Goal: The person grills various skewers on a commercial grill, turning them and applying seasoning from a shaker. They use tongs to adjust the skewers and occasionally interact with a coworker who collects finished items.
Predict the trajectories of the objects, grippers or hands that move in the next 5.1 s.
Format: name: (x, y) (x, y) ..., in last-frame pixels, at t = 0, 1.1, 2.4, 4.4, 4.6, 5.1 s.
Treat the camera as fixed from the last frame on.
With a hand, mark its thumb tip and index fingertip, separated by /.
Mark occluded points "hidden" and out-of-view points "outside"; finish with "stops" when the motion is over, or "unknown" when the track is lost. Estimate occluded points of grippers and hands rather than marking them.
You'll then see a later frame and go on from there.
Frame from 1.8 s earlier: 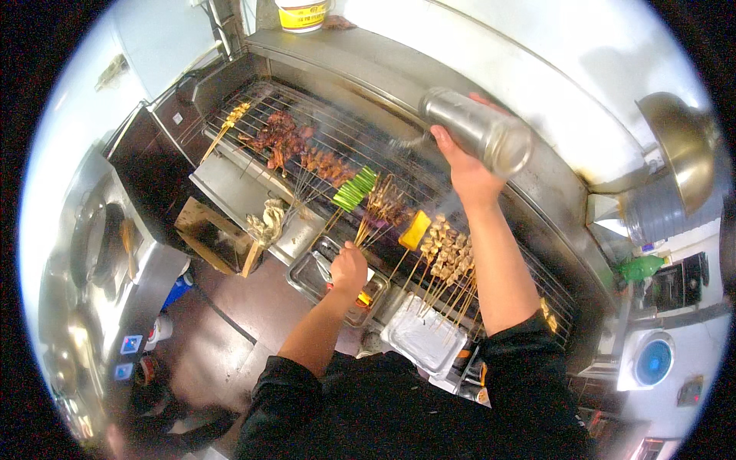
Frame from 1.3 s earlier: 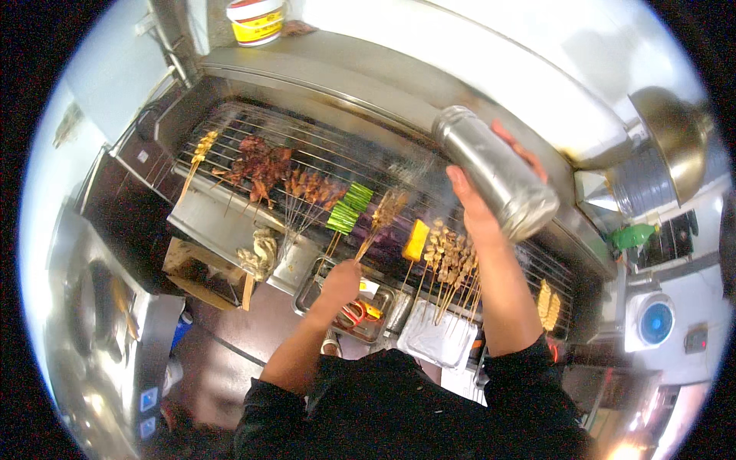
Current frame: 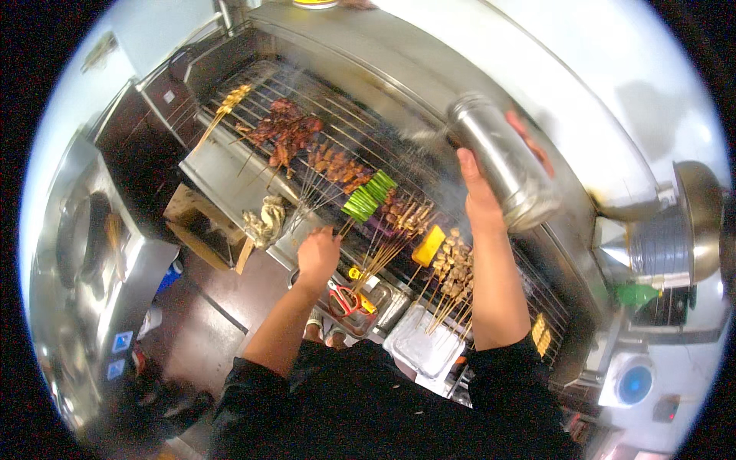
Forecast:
steel dispenser bottle: (503, 161) (515, 200) (507, 153) (382, 94) (386, 112) (472, 139)
green pepper skewer: (369, 195) (386, 201) (373, 197) stops
pair of pale yellow chunk skewers: (235, 99) (235, 99) (235, 99) (235, 99) (235, 99) (287, 112)
left hand: (339, 236)/(330, 228) (352, 241)/(355, 248) (341, 239)/(339, 238) (227, 186)/(224, 188) (198, 142)/(195, 150) (252, 162)/(257, 166)
right hand: (460, 153)/(535, 142) (471, 193)/(538, 177) (463, 144)/(527, 130) (347, 103)/(439, 90) (350, 112)/(435, 95) (421, 124)/(524, 132)

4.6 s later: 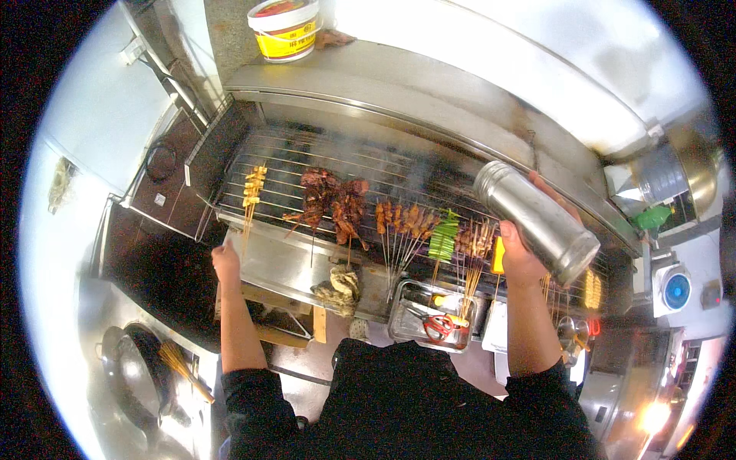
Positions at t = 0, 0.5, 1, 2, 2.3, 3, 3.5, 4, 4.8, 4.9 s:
steel dispenser bottle: (536, 221) (587, 225) (563, 240) (568, 252) (598, 319) (577, 361) (590, 356) stops
orange-handled basting brush: hidden hidden hidden hidden hidden (542, 336) (543, 333) (549, 327) (566, 279) (569, 273)
pair of pale yellow chunk skewers: (253, 186) (329, 184) (436, 230) (426, 229) (423, 223) (570, 266) (572, 278) stops
left hand: (230, 240)/(228, 249) (315, 247)/(322, 248) (413, 275)/(410, 273) (408, 274)/(414, 277) (400, 270)/(403, 274) (547, 304)/(545, 305) (558, 308)/(557, 309) (557, 313)/(556, 316) stops
right hand: (496, 217)/(548, 185) (548, 215)/(601, 196) (518, 239)/(580, 211) (531, 248)/(582, 225) (607, 322)/(601, 316) (580, 360)/(573, 359) (550, 344)/(552, 340) (563, 331)/(560, 332) (579, 300)/(580, 294) (583, 290)/(584, 286)

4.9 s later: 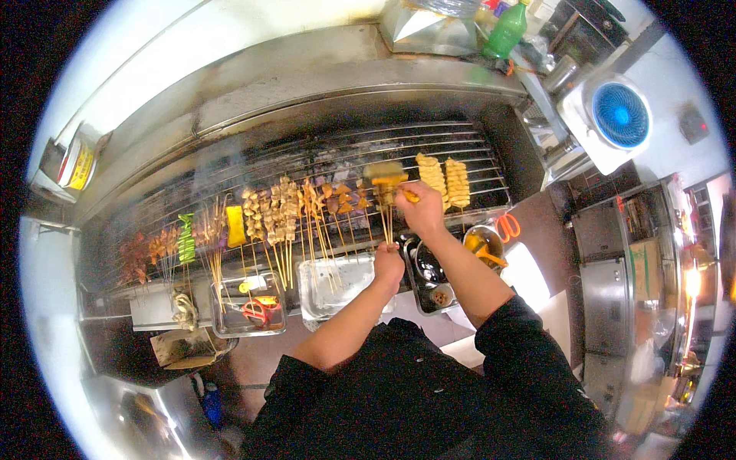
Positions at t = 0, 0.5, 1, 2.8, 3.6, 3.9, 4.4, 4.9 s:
orange-handled basting brush: (391, 181) (398, 196) (448, 259) (318, 203) (444, 266) (432, 262) (406, 241) (279, 217)
left hand: (390, 245)/(395, 248) (397, 244)/(396, 253) (369, 283)/(376, 287) (320, 253)/(324, 265) (308, 273)/(303, 280) (287, 269)/(278, 268) (290, 263)/(286, 265) (295, 266)/(289, 268)
right hand: (399, 196)/(401, 188) (406, 217)/(409, 213) (455, 263)/(457, 264) (322, 217)/(323, 209) (444, 268)/(449, 266) (436, 261)/(440, 261) (417, 273)/(417, 262) (273, 219)/(281, 219)

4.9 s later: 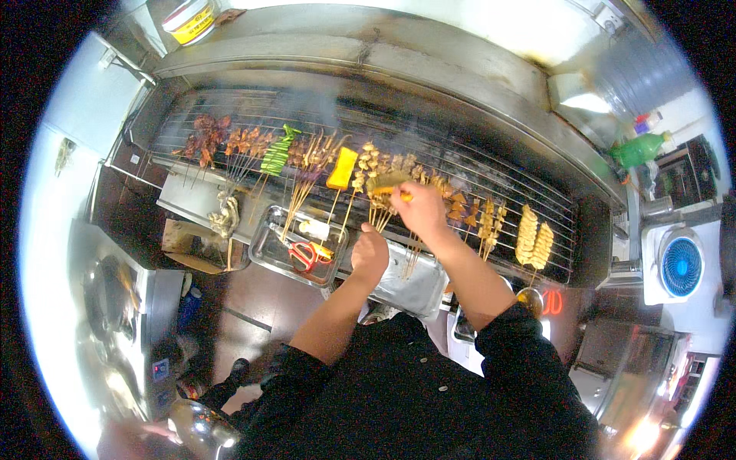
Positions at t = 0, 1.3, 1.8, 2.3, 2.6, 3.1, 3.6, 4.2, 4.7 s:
orange-handled basting brush: (389, 186) (396, 204) (403, 196) (398, 200) (378, 164) (377, 148) (409, 178) (521, 295) (481, 296)
left hand: (374, 237)/(366, 235) (381, 240)/(387, 249) (333, 216)/(329, 215) (328, 217)/(322, 208) (356, 224)/(351, 224) (354, 228)/(352, 233) (358, 231)/(350, 216) (277, 204)/(269, 207) (289, 200)/(293, 205)
right hand: (397, 188)/(401, 191) (406, 219)/(410, 221) (421, 216)/(422, 211) (411, 219)/(412, 214) (393, 176)/(394, 175) (392, 149)/(392, 148) (424, 203)/(424, 199) (522, 304)/(524, 305) (488, 292)/(491, 295)

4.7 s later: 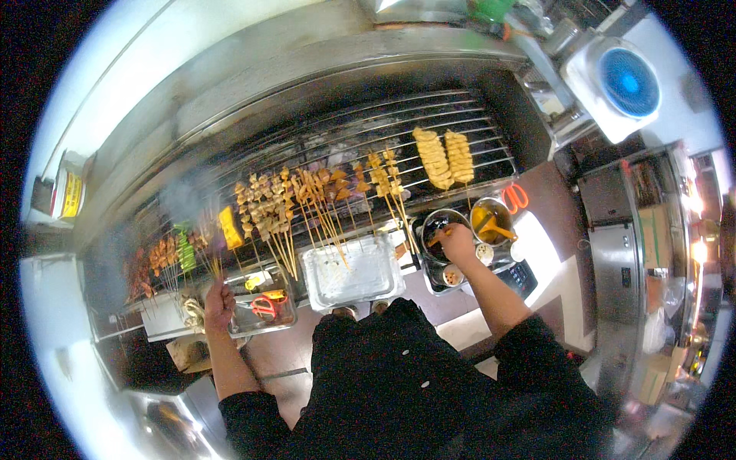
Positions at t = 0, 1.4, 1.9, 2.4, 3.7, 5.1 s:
orange-handled basting brush: (436, 239) (175, 206) (217, 237) (233, 200) (442, 236) (170, 251)
left hand: (218, 277)/(226, 277) (225, 275)/(225, 271) (235, 275)/(241, 276) (230, 278)/(236, 279) (384, 240)/(373, 248) (197, 300)/(185, 297)
right hand: (440, 232)/(446, 232) (189, 202)/(191, 203) (224, 247)/(230, 243) (257, 226)/(257, 220) (447, 233)/(451, 234) (181, 246)/(183, 245)

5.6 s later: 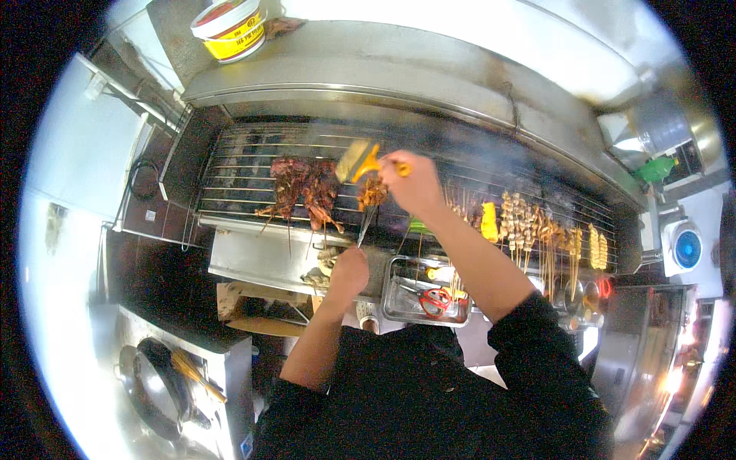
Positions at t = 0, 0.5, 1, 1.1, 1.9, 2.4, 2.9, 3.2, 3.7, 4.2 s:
orange-handled basting brush: (366, 163) (392, 208) (564, 247) (589, 273) (556, 293) (579, 301) (424, 207) (333, 177) (340, 150) (368, 139)
skewered roasted quail: (321, 192) (321, 192) (321, 192) (321, 192) (321, 192) (321, 192) (321, 192) (321, 192) (324, 195) (303, 169)
left hand: (362, 254)/(361, 253) (372, 251)/(382, 257) (359, 260)/(346, 268) (347, 254)/(331, 256) (320, 236)/(327, 241) (298, 252)/(298, 253) (308, 247)/(312, 256) (309, 253)/(309, 257) (316, 243)/(326, 245) (292, 210)/(300, 213)
right hand: (388, 166)/(386, 164) (407, 226)/(407, 225) (586, 280)/(581, 277) (600, 292)/(596, 290) (561, 293)/(559, 294) (586, 315)/(583, 311) (460, 226)/(456, 222) (353, 172)/(350, 175) (358, 141)/(356, 144) (399, 138)/(394, 139)

